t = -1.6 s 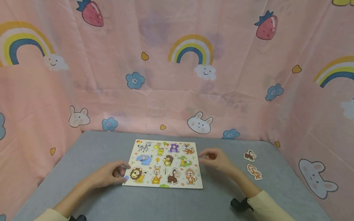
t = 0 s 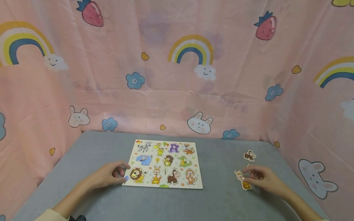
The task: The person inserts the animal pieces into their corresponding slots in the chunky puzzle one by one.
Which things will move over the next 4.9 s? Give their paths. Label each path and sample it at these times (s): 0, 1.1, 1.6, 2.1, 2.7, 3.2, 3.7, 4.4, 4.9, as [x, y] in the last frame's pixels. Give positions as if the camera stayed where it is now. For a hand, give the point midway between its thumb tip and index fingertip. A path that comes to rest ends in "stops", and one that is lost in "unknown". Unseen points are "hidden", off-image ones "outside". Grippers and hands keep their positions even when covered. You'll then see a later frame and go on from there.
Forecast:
yellow kangaroo puzzle piece: [243, 180] [243, 180] [243, 180] [243, 180] [241, 174] [227, 168] [218, 166] [203, 167] [189, 167]
right hand: [248, 175] [247, 180] [246, 178] [246, 178] [244, 173] [231, 167] [222, 165] [206, 165] [192, 165]

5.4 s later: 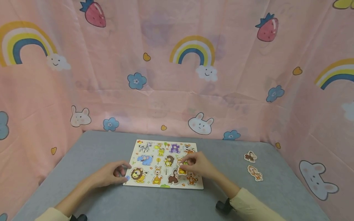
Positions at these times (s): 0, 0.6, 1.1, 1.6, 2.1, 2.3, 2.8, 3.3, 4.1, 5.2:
yellow kangaroo puzzle piece: [181, 167] [173, 172] [165, 173] [161, 174] [159, 175] stops
right hand: [185, 166] [177, 169] [169, 171] [165, 172] [163, 171] [163, 172] [162, 174] [161, 175] [168, 170] [200, 167]

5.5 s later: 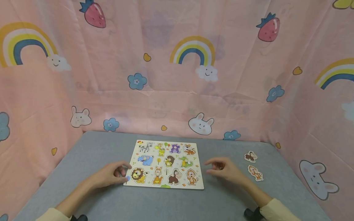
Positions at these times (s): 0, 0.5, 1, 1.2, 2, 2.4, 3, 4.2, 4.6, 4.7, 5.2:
right hand: [211, 167] [227, 165] [248, 160] [253, 159] [260, 157] [259, 154] [255, 153] stops

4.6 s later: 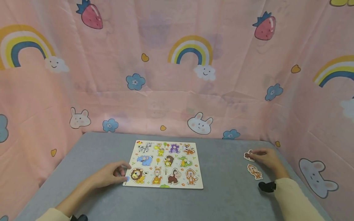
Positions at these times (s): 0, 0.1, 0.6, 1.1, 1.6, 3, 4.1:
dark brown gorilla puzzle piece: [249, 155] [249, 155] [248, 154] [243, 152] [242, 152] [206, 159] [184, 171]
right hand: [255, 154] [254, 154] [253, 153] [248, 151] [247, 150] [210, 157] [189, 169]

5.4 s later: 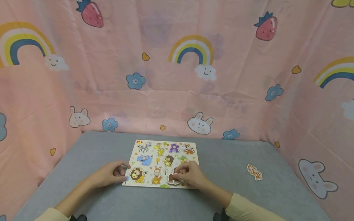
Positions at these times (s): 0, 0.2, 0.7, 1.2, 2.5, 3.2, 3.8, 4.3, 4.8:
right hand: [178, 174] [178, 174] [178, 175] [178, 175] [188, 166] [205, 165] [223, 166] [242, 168] [253, 168]

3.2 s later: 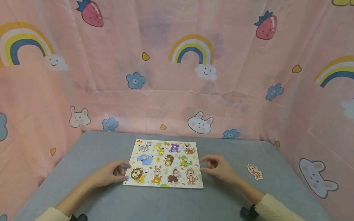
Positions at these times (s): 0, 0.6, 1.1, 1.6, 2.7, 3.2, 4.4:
right hand: [205, 165] [223, 165] [242, 167] [254, 168] [261, 168] [261, 168] [259, 170]

